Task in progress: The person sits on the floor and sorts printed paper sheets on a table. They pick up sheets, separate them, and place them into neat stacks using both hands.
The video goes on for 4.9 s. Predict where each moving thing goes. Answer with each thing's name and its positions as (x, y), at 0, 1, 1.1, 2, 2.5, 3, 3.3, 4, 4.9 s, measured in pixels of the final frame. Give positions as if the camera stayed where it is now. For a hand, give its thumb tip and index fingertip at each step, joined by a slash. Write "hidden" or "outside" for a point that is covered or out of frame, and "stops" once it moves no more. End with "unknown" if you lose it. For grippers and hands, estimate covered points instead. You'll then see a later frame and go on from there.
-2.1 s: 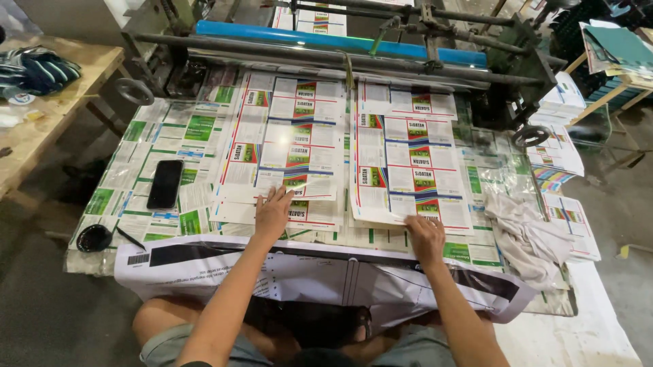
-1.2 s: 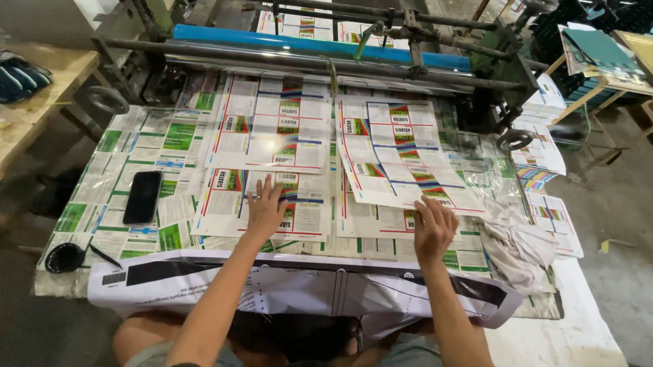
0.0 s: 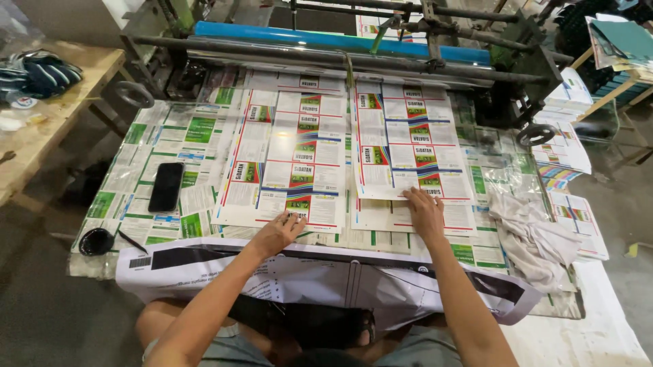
printed label sheet: (286, 158) (289, 163) (288, 163) (281, 139) (286, 123) (285, 117) (284, 100) (284, 100) hidden
printed label sheet: hidden hidden hidden (272, 207) (272, 207) (272, 207) (272, 197) (277, 168) (265, 169)
printed label sheet: (406, 141) (406, 110) (406, 110) hidden hidden hidden hidden hidden hidden
printed label sheet: (408, 215) (410, 181) (410, 177) (411, 156) (419, 157) (415, 157) (410, 170) (406, 144) (391, 114)
printed label sheet: hidden hidden hidden hidden hidden hidden hidden (409, 218) (410, 180)
left hand: (293, 230)/(302, 217) (289, 208)/(284, 203) (288, 205)/(284, 201) (288, 209)/(295, 198) (291, 189)/(297, 180) (308, 201)/(306, 178) (296, 241)/(293, 219) (289, 229)/(290, 219) (282, 222)/(284, 213)
right hand: (409, 202)/(405, 192) (414, 222)/(412, 221) (413, 215)/(414, 215) (410, 229)/(408, 217) (410, 229)/(409, 215) (412, 225)/(409, 213) (411, 230)/(407, 216) (408, 205)/(404, 191) (408, 222)/(406, 217)

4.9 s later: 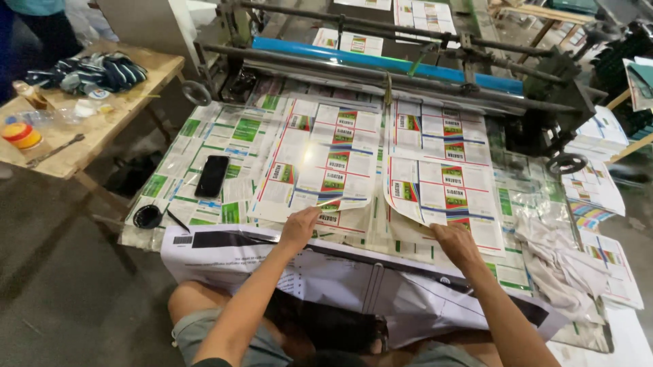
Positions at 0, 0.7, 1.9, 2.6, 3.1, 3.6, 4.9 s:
printed label sheet: (321, 158) (321, 158) (319, 128) (328, 94) (328, 94) hidden hidden
printed label sheet: hidden hidden (317, 211) (318, 176) (324, 171) (321, 167) (324, 160)
printed label sheet: (441, 194) (441, 183) (442, 169) (443, 165) (449, 177) (441, 156) (446, 118)
printed label sheet: hidden hidden hidden hidden hidden (444, 232) (449, 192)
left hand: (316, 218)/(318, 211) (313, 223)/(317, 215) (320, 189)/(323, 181) (325, 236)/(326, 209) (323, 233)/(328, 215) (319, 229)/(336, 217) (318, 228)/(321, 215)
right hand: (436, 234)/(433, 228) (428, 244)/(430, 241) (436, 242)/(433, 229) (448, 224)/(445, 214) (436, 242)/(433, 225) (430, 215)/(425, 200) (437, 246)/(437, 239)

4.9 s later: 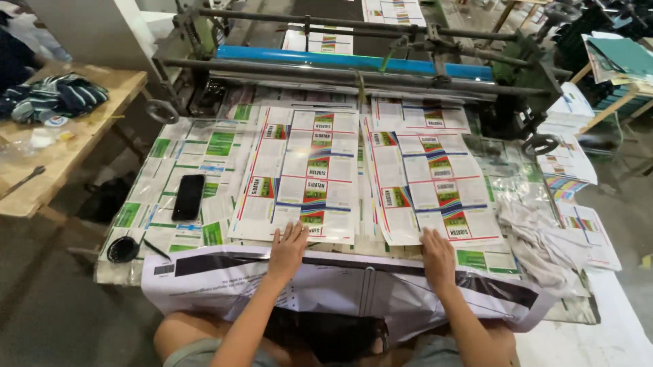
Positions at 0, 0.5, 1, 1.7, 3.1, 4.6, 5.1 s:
printed label sheet: (301, 173) (303, 153) (307, 142) (310, 124) hidden hidden hidden
printed label sheet: hidden (298, 218) (298, 218) (303, 193) (310, 167) (302, 145) (305, 129)
printed label sheet: (432, 189) (438, 179) (437, 176) (428, 174) (426, 144) (413, 108) hidden
printed label sheet: hidden hidden hidden hidden (433, 218) (424, 182) (424, 185)
left hand: (304, 244)/(305, 229) (305, 215)/(307, 205) (308, 196)/(310, 186) (319, 244)/(314, 218) (307, 238)/(309, 222) (310, 207)/(311, 194) (310, 189)/(310, 170)
right hand: (427, 244)/(425, 237) (426, 248)/(422, 232) (426, 247)/(421, 230) (421, 238)/(417, 224) (411, 199)/(409, 181) (431, 245)/(416, 229) (437, 251)/(427, 234)

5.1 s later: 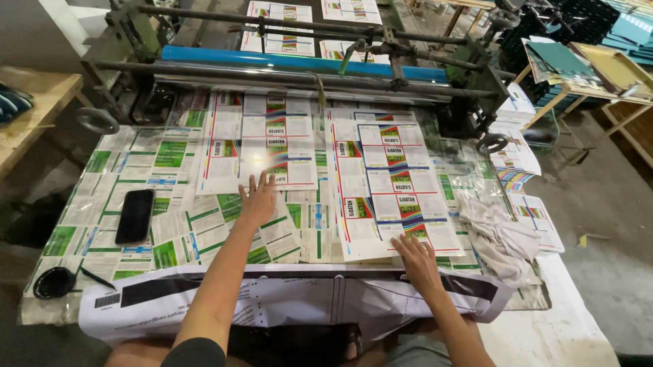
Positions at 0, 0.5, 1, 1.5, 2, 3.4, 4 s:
printed label sheet: (260, 141) (251, 128) (251, 128) (251, 128) hidden hidden hidden
printed label sheet: (389, 189) (388, 180) (388, 164) (382, 153) (379, 138) hidden hidden
printed label sheet: hidden hidden (393, 229) (393, 229) (384, 212) (275, 181) (272, 155)
left hand: (273, 198)/(272, 177) (295, 248)/(293, 233) (294, 248)/(292, 233) (292, 247)/(290, 233) (294, 246)/(289, 232) (201, 252)/(202, 251) (213, 256)/(208, 255)
right hand: (405, 254)/(394, 238) (399, 252)/(393, 234) (398, 231)/(387, 211) (389, 213)/(382, 197) (358, 236)/(370, 206) (307, 245)/(288, 229) (290, 215)/(282, 202)

